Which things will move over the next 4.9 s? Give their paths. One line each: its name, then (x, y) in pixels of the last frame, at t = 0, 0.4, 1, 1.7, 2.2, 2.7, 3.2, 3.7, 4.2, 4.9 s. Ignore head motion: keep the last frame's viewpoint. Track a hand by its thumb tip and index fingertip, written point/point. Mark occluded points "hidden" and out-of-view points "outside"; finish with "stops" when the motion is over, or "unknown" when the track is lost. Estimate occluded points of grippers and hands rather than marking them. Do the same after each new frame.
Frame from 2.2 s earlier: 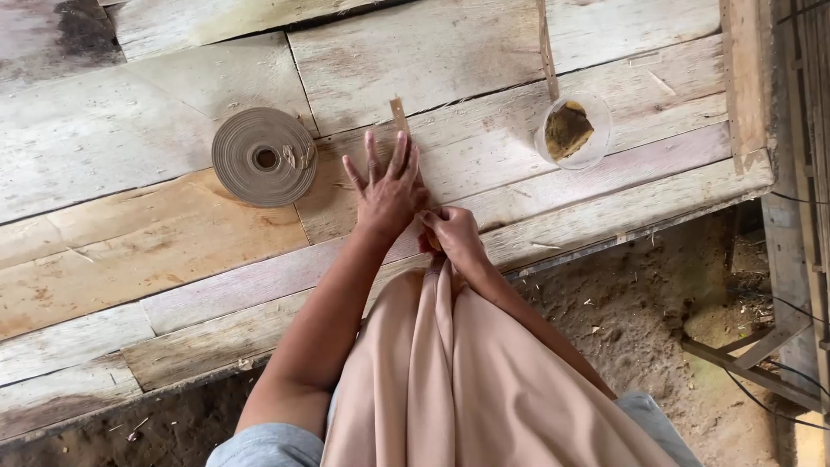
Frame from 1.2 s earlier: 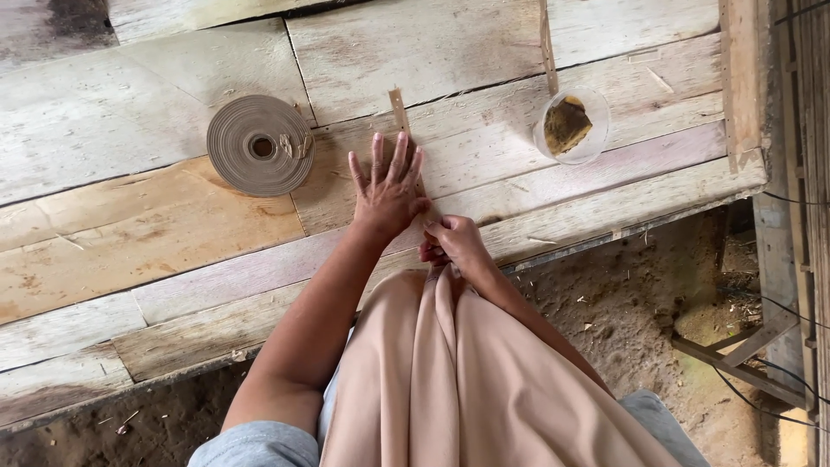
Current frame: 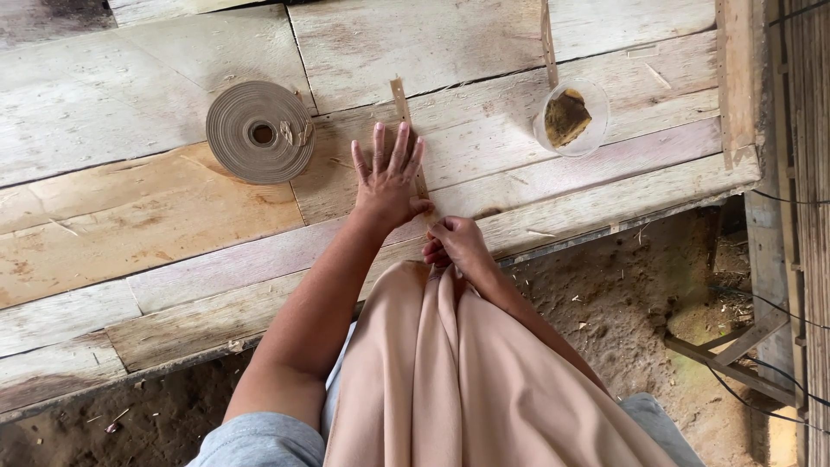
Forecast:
short strip of brown perforated tape: (416, 162) (417, 164) (417, 164) (393, 137) stops
left hand: (428, 208)/(417, 141) (430, 212)/(417, 140) (433, 214)/(418, 140) (429, 214)/(410, 136) (431, 220)/(411, 138) (431, 219)/(409, 139) (431, 217)/(410, 135) (403, 206)/(411, 174) (376, 205)/(362, 176) (342, 216)/(345, 194)
right hand: (429, 225)/(429, 235) (430, 228)/(432, 242) (433, 245)/(440, 262) (423, 148)/(460, 109) (396, 98)/(444, 44) (383, 60)/outside (405, 154)/(434, 85) (412, 213)/(421, 147) (411, 221)/(418, 162) (376, 156)/(367, 134)

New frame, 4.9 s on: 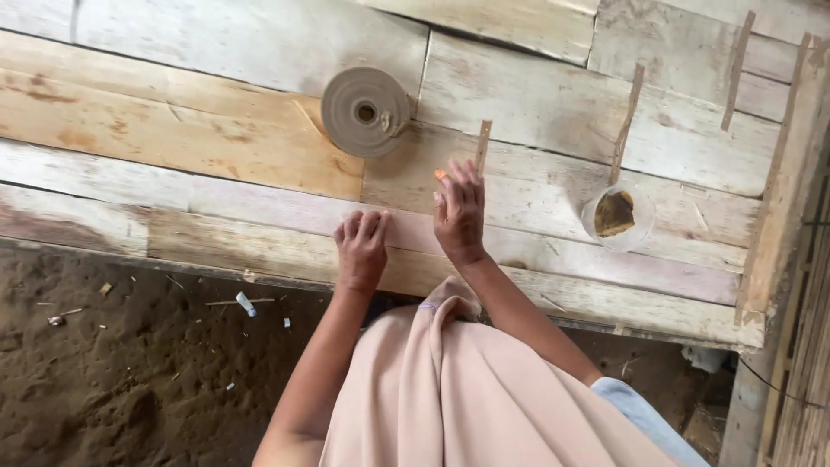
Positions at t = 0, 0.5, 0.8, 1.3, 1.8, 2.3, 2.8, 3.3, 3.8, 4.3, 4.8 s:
roll of brown paper tape: (366, 113) (339, 79) (306, 123) (371, 212) (392, 174) (429, 171) (353, 121) (392, 111) (350, 74) (384, 89) (338, 67)
long strip of brown perforated tape: hidden hidden hidden hidden (420, 219) (435, 248) (495, 235) (466, 232) (518, 262) (487, 277) (493, 264)
left hand: (379, 231)/(391, 213) (298, 147)/(301, 125) (309, 129)/(278, 89) (354, 184)/(365, 189) (280, 128)/(375, 137) (340, 177)/(401, 127) (227, 160)/(309, 67) (275, 118)/(363, 69) (223, 116)/(300, 25) (296, 109)/(359, 44) (250, 57)/(315, 35)
right hand: (434, 193)/(435, 171) (325, 137)/(330, 94) (329, 108)/(335, 89) (414, 164)/(412, 153) (471, 219)/(484, 211) (444, 255)/(436, 260) (496, 232)/(515, 195) (469, 230)/(470, 232) (592, 216)/(594, 205) (431, 212)/(440, 189) (437, 232)/(435, 240)

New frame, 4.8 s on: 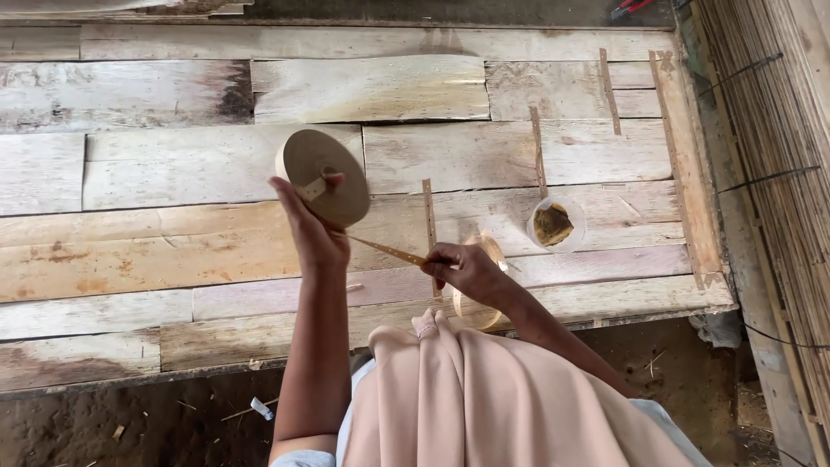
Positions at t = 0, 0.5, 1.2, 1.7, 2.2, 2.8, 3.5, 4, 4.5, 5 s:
roll of brown paper tape: (323, 179) (297, 221) (315, 232) stops
long strip of brown perforated tape: (477, 279) (468, 265) (547, 209) (527, 231) (536, 246) (581, 209) (534, 193) (490, 174) (487, 184) (490, 182)
left hand: (268, 185)/(304, 165) (339, 215)/(311, 191) (511, 255)/(516, 270) (525, 241)/(525, 256) (579, 184)/(582, 220) (591, 205)/(593, 222) (503, 105)/(502, 111) (476, 92)/(472, 90) (467, 100)/(465, 98) (463, 95)/(471, 95)
right hand: (426, 270)/(427, 276) (456, 223)/(450, 222) (556, 194)/(562, 178) (538, 270)/(526, 231) (539, 276)/(520, 241) (591, 163)/(575, 156) (529, 149)/(533, 143) (485, 146)/(484, 154) (481, 159)/(480, 165) (481, 160)/(480, 167)

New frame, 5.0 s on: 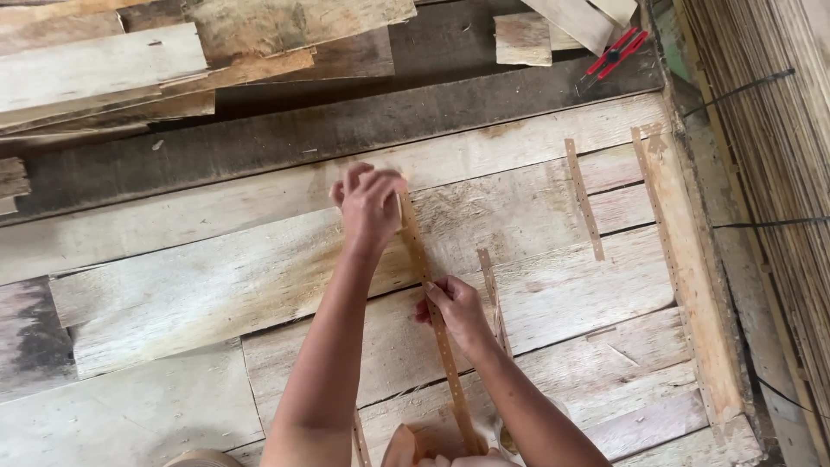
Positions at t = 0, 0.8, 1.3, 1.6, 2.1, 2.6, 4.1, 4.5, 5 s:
long strip of brown perforated tape: (441, 331) (439, 337) (441, 336) (444, 344) (447, 354) (449, 358) (464, 386) (480, 407) (513, 259)
left hand: (391, 183)/(404, 182) (401, 209)/(409, 183) (409, 224)/(407, 183) (409, 226)/(423, 202) (427, 255)/(423, 230) (430, 269)/(422, 231) (444, 309)/(424, 236) (441, 303)/(428, 232) (445, 306)/(434, 229)
right hand: (427, 286)/(426, 293) (425, 288)/(427, 298) (427, 287)/(429, 298) (426, 287)/(427, 298) (428, 291)/(427, 303) (432, 303)/(430, 317) (442, 318)/(443, 330) (472, 215)/(495, 212) (409, 197)/(449, 177)

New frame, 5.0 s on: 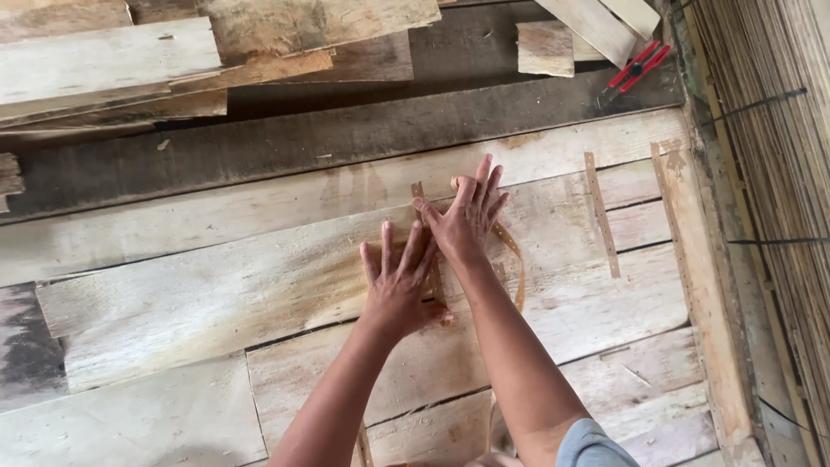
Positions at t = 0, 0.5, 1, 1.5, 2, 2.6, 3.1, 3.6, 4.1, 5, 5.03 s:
long strip of brown perforated tape: (519, 269) (488, 225) (503, 375) (500, 372) (498, 379) (502, 322) (508, 253) (496, 242) (501, 242) (499, 283) (500, 283)
left hand: (446, 316)/(438, 235) (446, 316)/(433, 236) (446, 320)/(416, 235) (439, 323)/(420, 235) (437, 323)/(425, 240) (411, 258)/(412, 224) (421, 251)/(421, 220) (423, 263)/(419, 229) (408, 266)/(409, 223) (416, 265)/(412, 228) (416, 265)/(413, 230)
right hand: (412, 199)/(455, 180) (402, 180)/(449, 159) (413, 240)/(459, 207) (418, 283)/(453, 250) (427, 296)/(457, 259) (501, 249)/(548, 214) (408, 201)/(452, 184) (400, 170)/(445, 160) (406, 233)/(447, 204) (411, 275)/(450, 247) (412, 274)/(449, 247)

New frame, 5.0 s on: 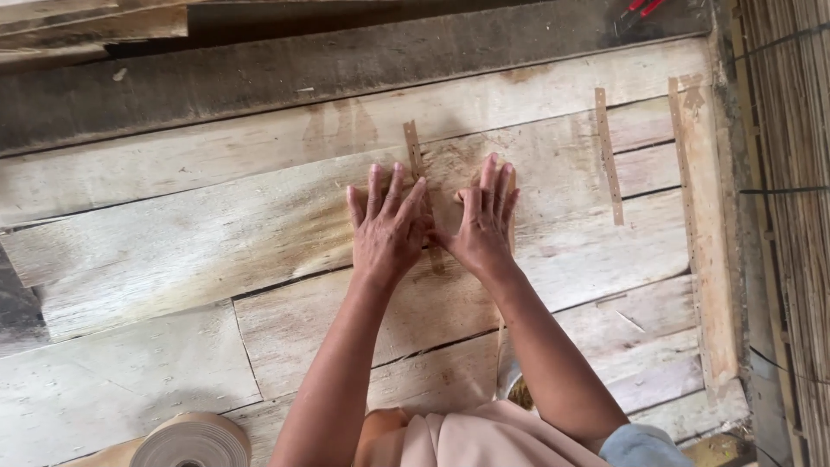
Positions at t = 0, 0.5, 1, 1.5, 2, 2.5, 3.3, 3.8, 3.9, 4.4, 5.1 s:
long strip of brown perforated tape: (511, 237) (502, 182) (506, 237) outside (580, 452) (499, 381) outside outside outside outside outside
left hand: (425, 217)/(422, 179) (428, 223)/(425, 179) (433, 220)/(457, 180) outside (543, 460)/outside (506, 389)/(512, 406) outside outside outside outside/(390, 463) outside/(404, 466)
right hand: (420, 227)/(459, 200) (423, 239)/(460, 210) (464, 273)/(489, 252) outside (682, 413)/(669, 375) (529, 393)/(503, 368) outside/(516, 423) outside outside outside outside

